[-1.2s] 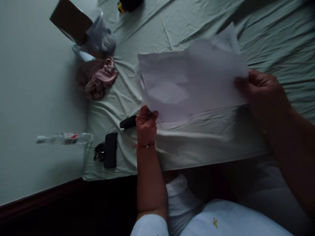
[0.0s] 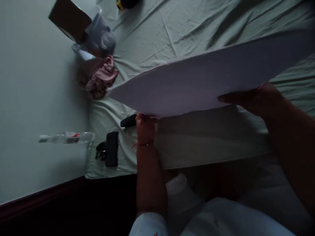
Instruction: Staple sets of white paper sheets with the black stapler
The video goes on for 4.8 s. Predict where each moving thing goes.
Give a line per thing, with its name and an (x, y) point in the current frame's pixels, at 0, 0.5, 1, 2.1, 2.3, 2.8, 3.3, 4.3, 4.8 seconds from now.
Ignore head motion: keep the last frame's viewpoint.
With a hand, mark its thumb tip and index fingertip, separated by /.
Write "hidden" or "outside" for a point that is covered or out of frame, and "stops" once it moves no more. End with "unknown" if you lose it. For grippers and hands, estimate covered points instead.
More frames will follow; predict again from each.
stack of white paper sheets: (199, 82) (199, 78) (213, 59) (202, 81) (199, 82) (199, 85) (199, 84) (198, 86) (202, 74)
left hand: (155, 115)/(148, 117) (159, 116)/(153, 117) (161, 108)/(160, 109) (158, 112)/(155, 109) (155, 113)/(148, 111) (160, 114)/(158, 112) (159, 114)/(159, 115) (161, 114)/(157, 115) (155, 110)/(148, 111)
right hand: (220, 99)/(226, 84) (217, 98)/(225, 84) (227, 82)/(237, 75) (226, 91)/(224, 92) (224, 92)/(222, 95) (230, 82)/(233, 93) (223, 89)/(225, 91) unknown

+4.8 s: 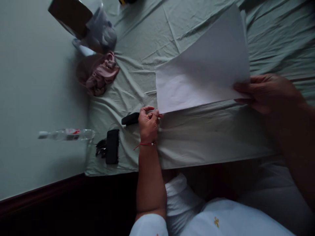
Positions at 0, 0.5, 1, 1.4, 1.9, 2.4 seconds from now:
stack of white paper sheets: (207, 72) (214, 70) (208, 69) (204, 77) (201, 80) (200, 82)
black stapler: (131, 119) (135, 118) (148, 122) (150, 121) (151, 123) (151, 124)
left hand: (158, 108)/(150, 109) (136, 123)/(134, 111) (150, 124)/(148, 113) (151, 124)/(151, 112) (153, 125)/(154, 115) (151, 128)/(156, 116)
right hand: (234, 88)/(235, 83) (237, 86)/(236, 83) (235, 83)/(238, 82) (231, 88)/(233, 85) (226, 92)/(226, 90) (226, 92)/(225, 90)

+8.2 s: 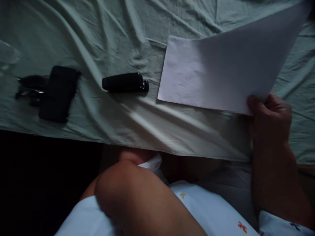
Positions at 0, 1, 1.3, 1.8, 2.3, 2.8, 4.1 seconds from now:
stack of white paper sheets: (224, 69) (223, 67) (225, 72) (242, 64) (238, 72) (243, 65) (246, 62)
right hand: (248, 99)/(247, 93) (253, 94)/(251, 90) (257, 98)/(254, 93) (270, 98)/(272, 92) (261, 100)/(264, 93) (264, 97)/(267, 92) (265, 98)/(267, 92)

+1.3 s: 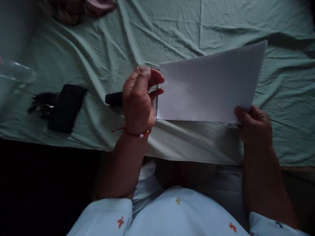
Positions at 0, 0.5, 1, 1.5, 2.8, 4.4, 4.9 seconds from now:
stack of white paper sheets: (209, 87) (219, 83) (217, 88) (220, 83) (222, 81) (211, 62) (205, 74)
left hand: (144, 68)/(154, 74) (175, 89)/(171, 92) (174, 99)/(167, 104) (173, 102)/(167, 101) (168, 99)/(165, 102) (162, 87)/(153, 78) (143, 87)/(150, 90)
right hand: (236, 108)/(234, 104) (245, 108)/(248, 103) (239, 110)/(242, 104) (242, 108)/(244, 103) (242, 108)/(245, 103) unknown

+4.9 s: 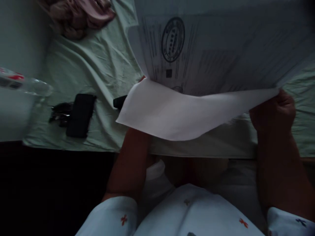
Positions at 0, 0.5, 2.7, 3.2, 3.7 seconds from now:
stack of white paper sheets: (207, 69) (207, 90) (219, 66) (218, 68) (212, 69)
left hand: (147, 89)/(154, 91) (164, 98)/(163, 89) (172, 92)/(161, 89) (171, 97)/(159, 89) (172, 95)/(169, 88)
right hand: (261, 92)/(261, 86) (257, 91)/(251, 83) (241, 99)/(259, 87) (273, 96)/(252, 83) (250, 95)/(244, 96)

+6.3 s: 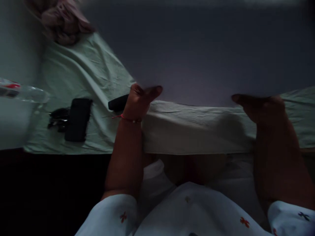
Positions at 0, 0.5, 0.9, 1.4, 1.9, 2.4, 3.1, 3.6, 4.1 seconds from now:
stack of white paper sheets: (202, 54) (206, 58) (208, 59) (213, 53) (212, 59) (210, 66) (217, 72) (219, 64) (214, 69)
black stapler: (119, 104) (119, 104) (119, 104) (119, 104) (119, 104) (119, 104) (119, 104) (129, 100) (142, 106)

